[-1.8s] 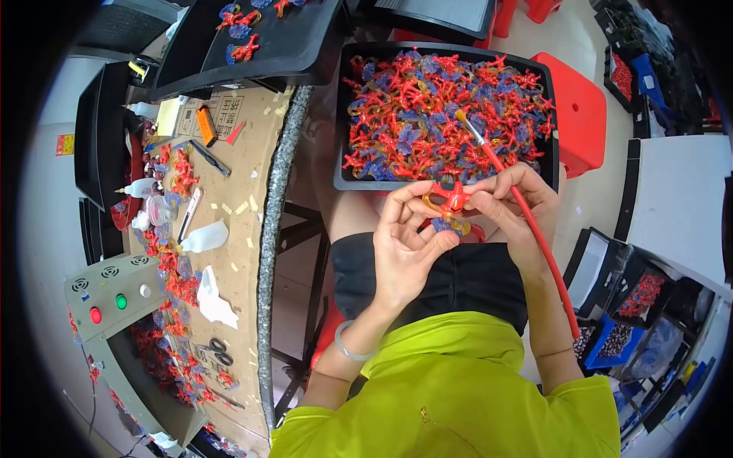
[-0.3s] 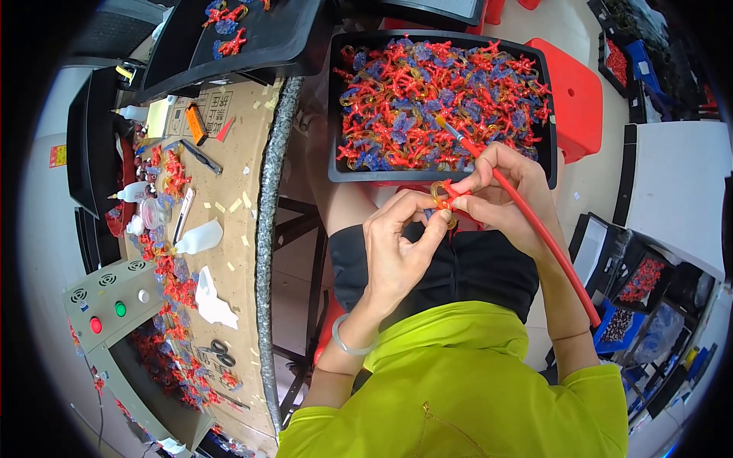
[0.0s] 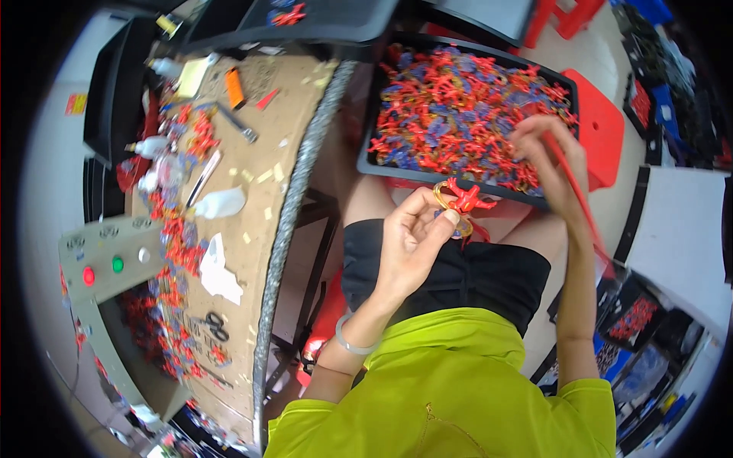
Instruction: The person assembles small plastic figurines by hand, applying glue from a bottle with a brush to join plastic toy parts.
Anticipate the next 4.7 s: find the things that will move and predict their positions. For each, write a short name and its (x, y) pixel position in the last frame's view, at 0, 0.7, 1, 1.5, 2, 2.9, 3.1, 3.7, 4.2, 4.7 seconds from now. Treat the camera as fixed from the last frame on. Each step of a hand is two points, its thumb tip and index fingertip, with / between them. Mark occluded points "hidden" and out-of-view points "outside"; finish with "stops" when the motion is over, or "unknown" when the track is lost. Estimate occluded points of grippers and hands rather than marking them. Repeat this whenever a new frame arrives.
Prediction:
red figurine with yellow swirl and blue base: (462, 210) (365, 248) (335, 252) (447, 219) (455, 221) (448, 220) (447, 216) (442, 212) stops
red-handled paintbrush: (573, 183) (532, 129) stops
white plastic glue bottle: (220, 204) (220, 204) (240, 178) (552, 222) (546, 241) (538, 255) (535, 254) (548, 243) (538, 241) (531, 244)
left hand: (453, 215)/(456, 206) (363, 257)/(370, 244) (336, 257)/(334, 250) (453, 235)/(442, 218) (459, 237)/(447, 219) (455, 237)/(446, 218) (450, 231)/(439, 213) (437, 226)/(428, 217) (432, 217)/(441, 215) (434, 218)/(435, 214)
right hand: (521, 146)/(521, 135) (246, 227)/(217, 183) (243, 207)/(232, 168) (559, 232)/(543, 202) (527, 256)/(540, 221) (509, 268)/(535, 231) (511, 267)/(530, 231) (521, 256)/(542, 218) (514, 252)/(534, 216) (504, 256)/(528, 218)

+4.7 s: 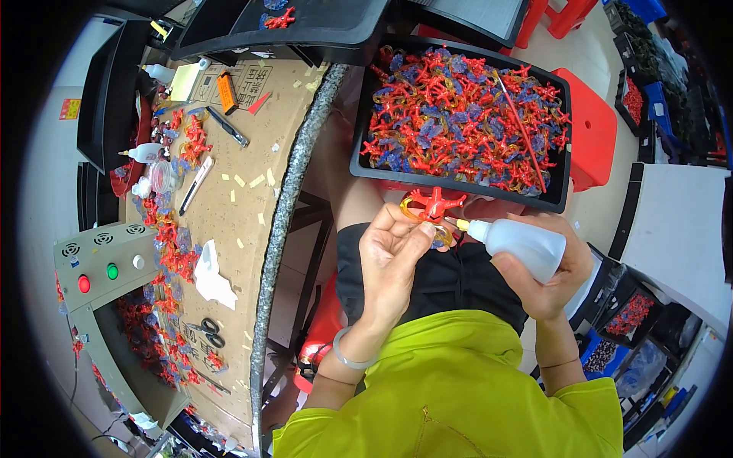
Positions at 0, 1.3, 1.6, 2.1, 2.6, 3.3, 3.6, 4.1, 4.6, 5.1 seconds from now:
red figurine with yellow swirl and blue base: (433, 214) (435, 212) (436, 213) (425, 211) (328, 264) (417, 252) (453, 246) (446, 241) (444, 236) (451, 229)
white plastic glue bottle: (522, 245) (525, 240) (523, 241) (526, 235) (241, 175) (212, 198) stops
left hand: (425, 222)/(426, 218) (414, 216)/(440, 210) (416, 217)/(442, 211) (407, 215)/(431, 207) (325, 272)/(324, 272) (409, 257)/(407, 251) (450, 258)/(443, 243) (436, 248)/(437, 231) (436, 247)/(437, 224) (442, 242)/(443, 218)
right hand: (496, 258)/(519, 219) (497, 253)/(523, 216) (501, 255)/(518, 218) (503, 253)/(521, 209) (245, 199)/(237, 172) (431, 257)/(423, 245) (470, 249)/(464, 243) (460, 244)/(461, 245) (459, 245)/(471, 250) (465, 242)/(479, 242)

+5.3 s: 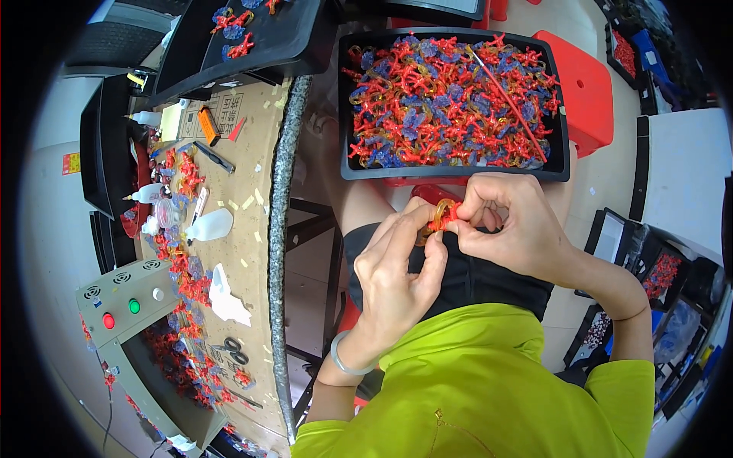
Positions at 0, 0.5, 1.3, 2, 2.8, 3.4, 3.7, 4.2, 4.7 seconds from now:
red figurine with yellow swirl and blue base: (442, 216) (460, 239) (436, 211) (433, 209) (431, 208) (432, 197) stops
left hand: (434, 234)/(428, 211) (443, 257)/(444, 231) (433, 221)/(427, 205) (431, 219)/(426, 203) (430, 218)/(425, 200) (432, 211)/(425, 185) (429, 209)/(426, 191) (423, 206)/(420, 198) (427, 206)/(422, 197)
right hand: (460, 229)/(475, 221) (482, 252)/(501, 243) (453, 218)/(462, 216) (452, 215)/(459, 211) (450, 215)/(457, 211) (449, 195)/(458, 193) (449, 195)/(455, 192) (453, 201)/(445, 193) (451, 200)/(446, 192)

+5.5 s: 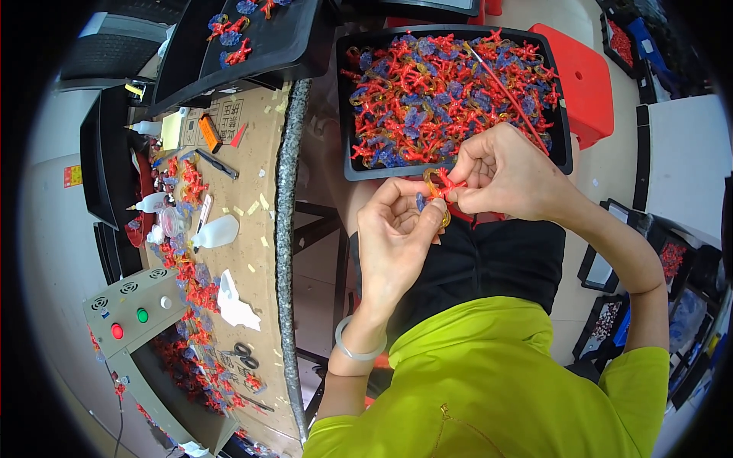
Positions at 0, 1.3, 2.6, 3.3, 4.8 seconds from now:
right hand: (456, 199)/(463, 190) (468, 201)/(477, 178) (465, 195)/(468, 172) (462, 193)/(466, 176) (472, 206)/(476, 183)

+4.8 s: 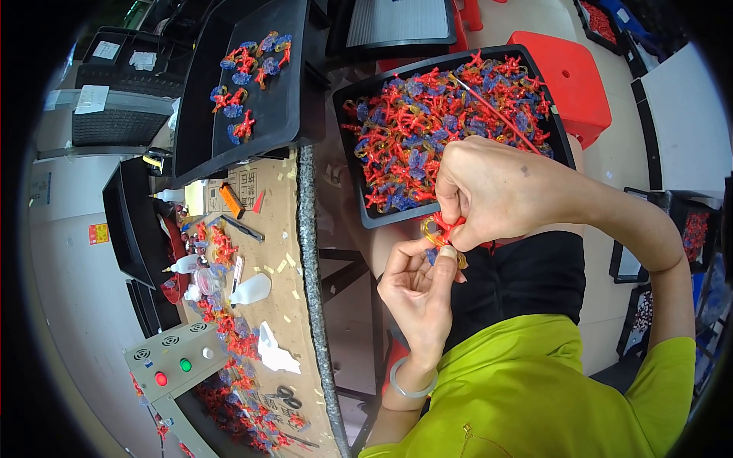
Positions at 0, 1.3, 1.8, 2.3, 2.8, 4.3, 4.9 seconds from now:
left hand: (449, 249)/(439, 240) (450, 240)/(449, 235) (453, 246)/(450, 238) (448, 249)/(447, 241) (444, 252)/(437, 242) (445, 261)/(428, 253) (445, 257)/(429, 249)
right hand: (469, 243)/(471, 220) (477, 227)/(465, 213) (480, 234)/(478, 220) (475, 241)/(477, 226) (468, 234)/(454, 222) (460, 244)/(464, 233) (461, 234)/(459, 225)

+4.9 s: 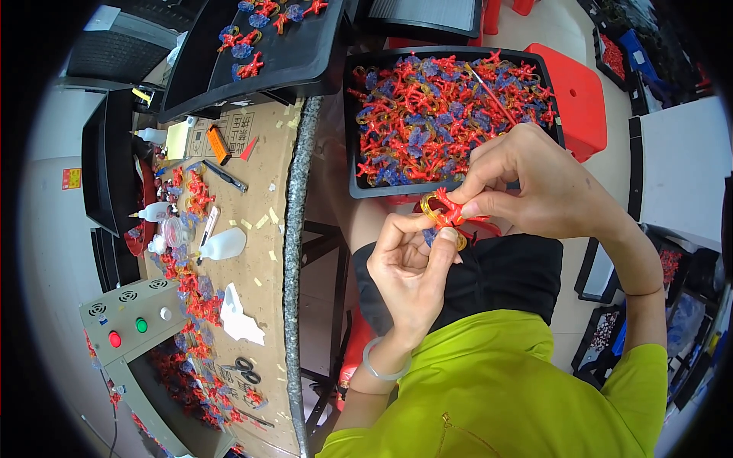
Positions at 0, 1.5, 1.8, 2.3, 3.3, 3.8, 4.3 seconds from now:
red figurine with yellow swirl and blue base: (446, 219) (476, 246) (485, 236) (472, 233) (237, 6) hidden hidden
red-handled paintbrush: (500, 109) (500, 109) (500, 109) (500, 109) (500, 109) (500, 109) (533, 113)
left hand: (451, 232)/(436, 220) (478, 260)/(462, 250) (480, 249)/(471, 241) (467, 243)/(464, 234) (234, 15)/(218, 17) (426, 145)/(419, 136) (423, 107)/(411, 84)
right hand: (475, 209)/(473, 200) (516, 239)/(509, 234) (523, 230)/(514, 226) (511, 222)/(494, 217) (528, 164)/(520, 162) (510, 131)/(520, 130) (530, 121)/(537, 116)

